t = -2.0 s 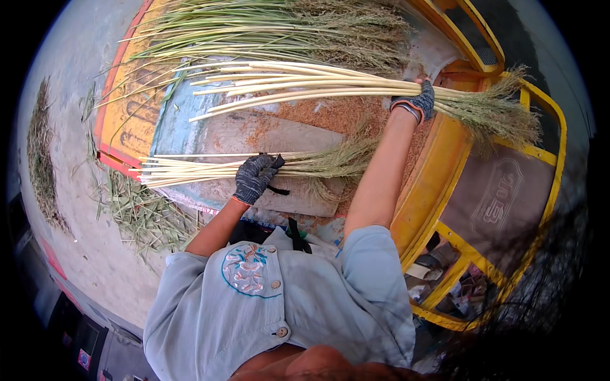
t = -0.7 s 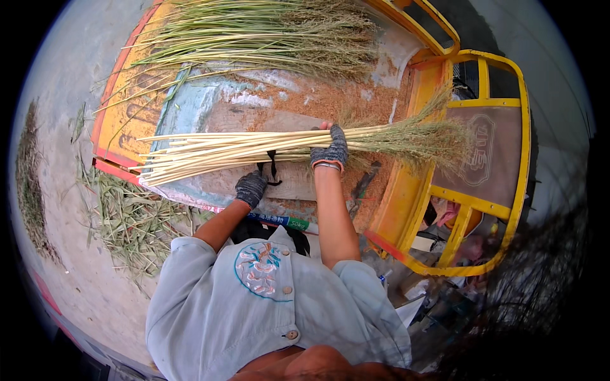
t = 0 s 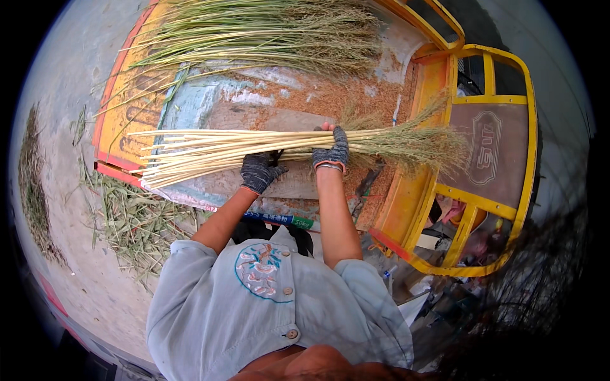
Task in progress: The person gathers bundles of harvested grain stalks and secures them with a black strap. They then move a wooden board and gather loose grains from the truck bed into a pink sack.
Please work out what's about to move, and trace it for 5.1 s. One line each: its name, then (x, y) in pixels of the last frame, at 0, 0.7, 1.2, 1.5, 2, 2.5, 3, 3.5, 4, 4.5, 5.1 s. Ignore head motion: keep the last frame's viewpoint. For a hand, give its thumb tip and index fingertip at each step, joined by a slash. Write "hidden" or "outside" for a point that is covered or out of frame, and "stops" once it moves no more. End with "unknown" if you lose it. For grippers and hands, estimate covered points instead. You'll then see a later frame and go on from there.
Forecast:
loose bunch of pale grain stalks: (300, 141) (280, 162) (277, 163) (286, 168) (296, 177) (311, 185) (272, 159) (267, 157) hidden hidden hidden
black strap: (276, 157) (271, 145) (271, 145) (271, 145) (271, 145) (271, 145) (271, 145) (267, 138) (270, 135) (272, 123) (274, 143)
left hand: (280, 164)/(269, 149) (254, 188)/(247, 178) (262, 179)/(264, 153) (266, 188)/(270, 167) (274, 193)/(277, 187) (292, 211)/(292, 183) (240, 170)/(249, 153) (241, 168)/(245, 144) (271, 141)/(260, 147) (274, 128)/(268, 128) (267, 118)/(270, 128)
right hand: (338, 128)/(336, 129) (297, 145)/(294, 146) (288, 148)/(285, 149) (308, 159)/(295, 157) (317, 167)/(308, 164) (326, 177)/(318, 176) (278, 163)/(277, 161) (266, 165)/(267, 171) (271, 156)/(267, 164) (260, 178)/(263, 186) (266, 174)/(263, 187)

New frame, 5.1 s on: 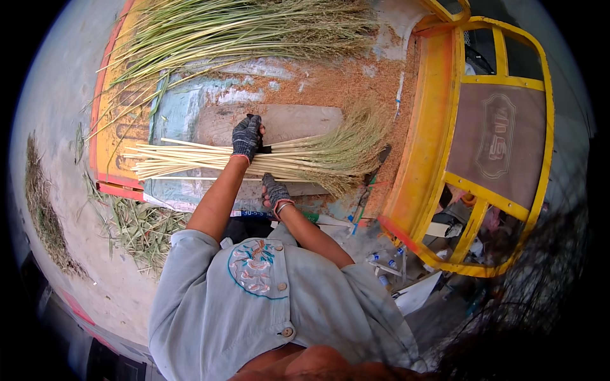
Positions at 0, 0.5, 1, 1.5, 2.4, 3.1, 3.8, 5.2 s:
strapped bundle of pale grain stalks: (264, 160) (261, 159) (264, 168) (262, 177) (260, 178) (273, 175) (274, 158) (288, 165)
black strap: (265, 150) (262, 159) (267, 180) (267, 187) (261, 175) (277, 179) (282, 156) (302, 164)
left hand: (257, 118)/(262, 128) (264, 172)/(266, 171) (273, 176)/(273, 182) (261, 188)/(266, 186) (269, 174)/(264, 173) (260, 164)/(263, 172) (248, 200)/(245, 202) (294, 179)/(292, 170)
right hand: (265, 173)/(264, 187) (269, 181)/(273, 181) (273, 160)/(276, 156) (269, 166)/(268, 161) (255, 162)/(253, 158) (274, 178)/(275, 169) (291, 127)/(289, 124) (297, 142)/(295, 138)

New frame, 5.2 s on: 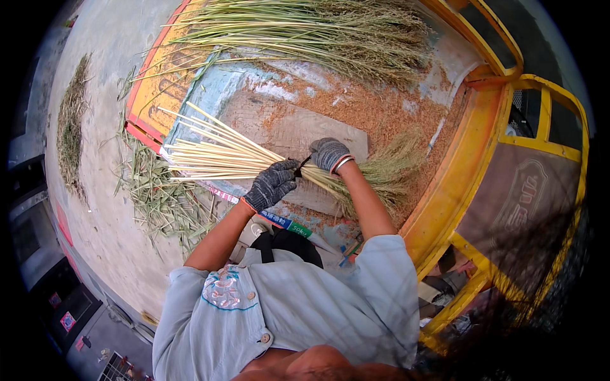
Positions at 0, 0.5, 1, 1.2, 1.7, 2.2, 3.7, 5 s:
strapped bundle of pale grain stalks: (294, 169) (299, 166) (285, 170) (284, 167) (289, 169) (288, 169) (277, 171) (274, 171)
black strap: (300, 167) (302, 163) (287, 169) (287, 161) (292, 164) (288, 165) (280, 173) (274, 170)
left hand: (293, 183)/(295, 174) (303, 164)/(305, 167) (280, 164)/(283, 168) (288, 170)/(286, 166) (291, 170)/(287, 166) (288, 171)/(281, 167) (279, 169)/(278, 162) (274, 179)/(271, 175)
right hand: (314, 152)/(314, 149) (296, 138)/(295, 144) (286, 148)/(289, 151) (290, 158)/(292, 156) (295, 159)/(297, 155) (295, 161)/(294, 156) (280, 166)/(281, 161) (276, 162)/(279, 161)

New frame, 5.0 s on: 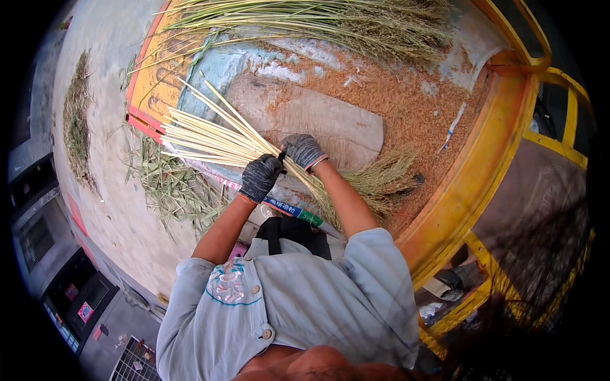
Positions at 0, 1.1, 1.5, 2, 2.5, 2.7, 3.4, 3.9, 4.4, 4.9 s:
strapped bundle of pale grain stalks: (281, 160) (284, 155) (279, 137) (271, 136) (263, 145) (254, 158) (259, 142) (251, 146) (191, 205) (165, 227)
black strap: (281, 159) (274, 169) (262, 159) (248, 159) (244, 168) (238, 188) (243, 173) (234, 184) (191, 234) (176, 251)
left hand: (280, 169)/(277, 165) (251, 190)/(259, 183) (225, 172)/(235, 177) (206, 203)/(221, 204) (222, 239)/(227, 217) (202, 255)/(233, 238) (220, 221)/(223, 211) (204, 253)/(215, 233) (184, 304)/(185, 275) (173, 309)/(171, 284)
right hand: (283, 149)/(286, 148) (294, 184)/(288, 173) (275, 179)/(277, 169) (263, 186)/(261, 171) (266, 189)/(263, 177) (261, 246)/(233, 217) (254, 192)/(258, 173) (258, 196)/(256, 183) (162, 281)/(164, 268) (125, 242)/(121, 231)

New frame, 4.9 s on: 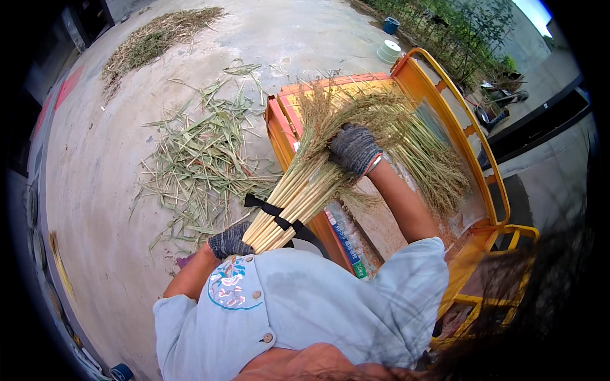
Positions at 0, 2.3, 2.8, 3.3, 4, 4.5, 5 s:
strapped bundle of pale grain stalks: (305, 186) (123, 189) (85, 210) (59, 247) (60, 255) (60, 255) hidden
black strap: (274, 212) (124, 199) (87, 218) (55, 247) (57, 251) (57, 251) hidden
left hand: (260, 252)/(273, 228) (75, 186)/(79, 188) (49, 203)/(48, 207) (33, 241)/(30, 249) (67, 247)/(69, 250) (54, 240)/(57, 239) unknown
right hand: (338, 154)/(340, 147) (83, 177)/(86, 179) (53, 195)/(54, 196) (48, 205)/(48, 205) (40, 227)/(40, 226) (56, 243)/(56, 241) (68, 277)/(68, 277)

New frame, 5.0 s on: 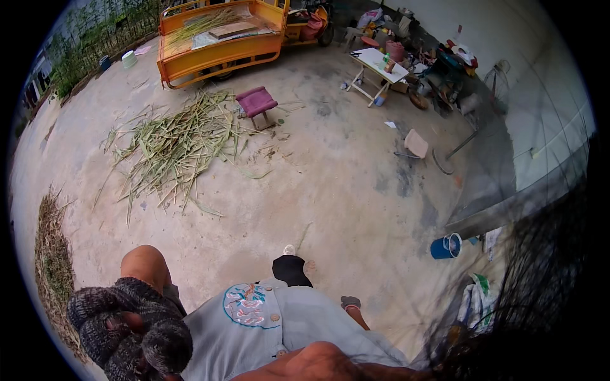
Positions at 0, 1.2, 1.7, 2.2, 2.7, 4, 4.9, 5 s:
wooden board: (234, 29) (234, 29) (234, 29) (234, 29) (234, 29) (242, 28) (243, 25) (245, 20)
left hand: (214, 267)/(202, 278) (309, 65)/(303, 65) (274, 88)/(270, 93) (277, 89)/(276, 90) (261, 55)/(261, 57) (224, 44)/(223, 50) (226, 29)/(228, 34) (234, 18)/(233, 23)
right hand: (340, 298)/(340, 302) (332, 159)/(333, 161) (341, 121)/(344, 125) (324, 63)/(325, 64) (293, 45)/(293, 48) (264, 35)/(271, 34) (267, 40)/(271, 41) (268, 38)/(272, 42)

